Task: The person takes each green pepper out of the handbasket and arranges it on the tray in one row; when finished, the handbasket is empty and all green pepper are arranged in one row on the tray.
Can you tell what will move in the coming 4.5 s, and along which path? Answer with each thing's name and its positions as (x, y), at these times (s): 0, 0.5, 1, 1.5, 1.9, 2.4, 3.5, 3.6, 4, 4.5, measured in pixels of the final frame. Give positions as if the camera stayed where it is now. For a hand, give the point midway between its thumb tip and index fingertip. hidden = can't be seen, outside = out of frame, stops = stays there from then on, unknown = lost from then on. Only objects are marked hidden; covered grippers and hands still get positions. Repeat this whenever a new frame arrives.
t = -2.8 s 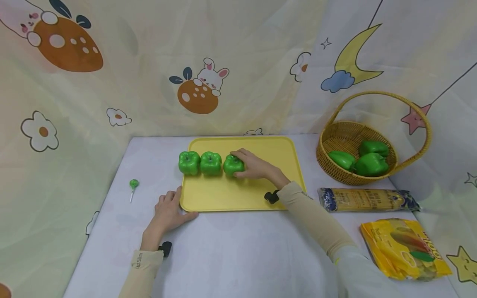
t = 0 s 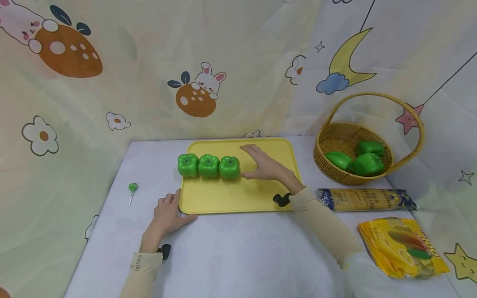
right hand: (243, 161) (258, 159) (276, 159) (308, 157) (335, 153) (345, 154) (340, 157) (340, 157) (338, 157) (336, 157)

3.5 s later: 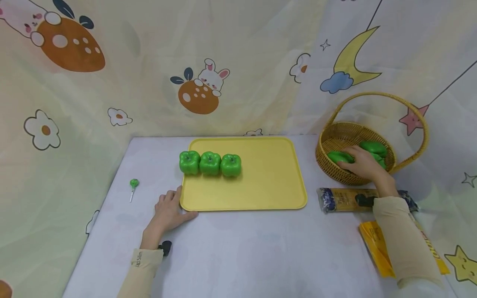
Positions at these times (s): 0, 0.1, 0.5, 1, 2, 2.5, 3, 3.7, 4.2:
green bell pepper: (341, 160) (340, 159) (340, 159) (340, 160) (339, 152) (325, 150) (304, 154) (276, 162) (265, 166)
right hand: (342, 157) (342, 157) (341, 157) (338, 157) (337, 148) (324, 148) (302, 154) (273, 160) (262, 166)

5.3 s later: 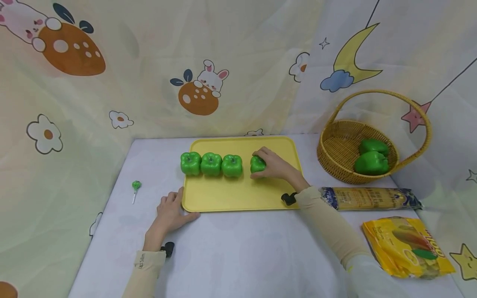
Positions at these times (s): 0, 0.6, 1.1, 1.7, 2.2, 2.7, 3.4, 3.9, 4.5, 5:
right hand: (253, 166) (254, 166) (251, 166) (249, 166) (247, 166) (247, 166) (248, 166) (249, 164) (255, 160) (286, 142)

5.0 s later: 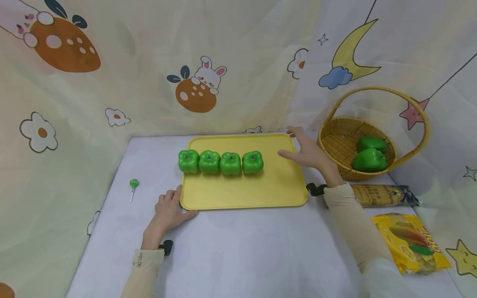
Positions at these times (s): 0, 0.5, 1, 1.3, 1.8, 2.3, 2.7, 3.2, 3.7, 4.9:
green bell pepper: (369, 161) (369, 161) (369, 161) (369, 161) (369, 161) (367, 161) (366, 162) (366, 161) (365, 162) (361, 149)
right hand: (285, 140) (321, 138) (355, 138) (366, 139) (366, 145) (363, 151) (366, 155) (365, 156) (363, 158) (360, 143)

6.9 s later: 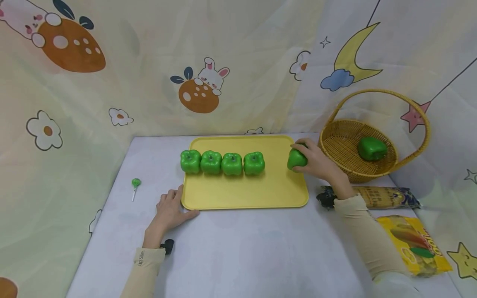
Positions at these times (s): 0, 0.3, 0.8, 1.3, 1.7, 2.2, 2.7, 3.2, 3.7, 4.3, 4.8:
green bell pepper: (298, 160) (293, 162) (289, 165) (286, 166) (282, 165) (276, 164) stops
right hand: (295, 158) (290, 161) (286, 164) (283, 165) (279, 165) (274, 164) stops

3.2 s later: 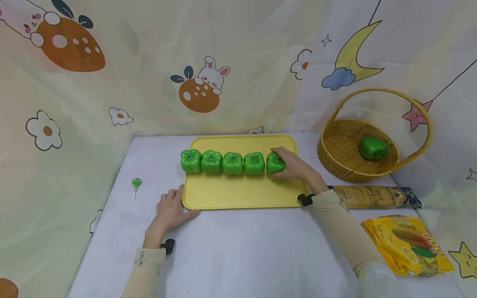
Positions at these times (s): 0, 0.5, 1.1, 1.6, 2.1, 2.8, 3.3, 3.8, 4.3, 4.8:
right hand: (273, 163) (272, 162) (272, 162) (273, 160) (282, 153) (324, 142) (353, 133) (363, 132) stops

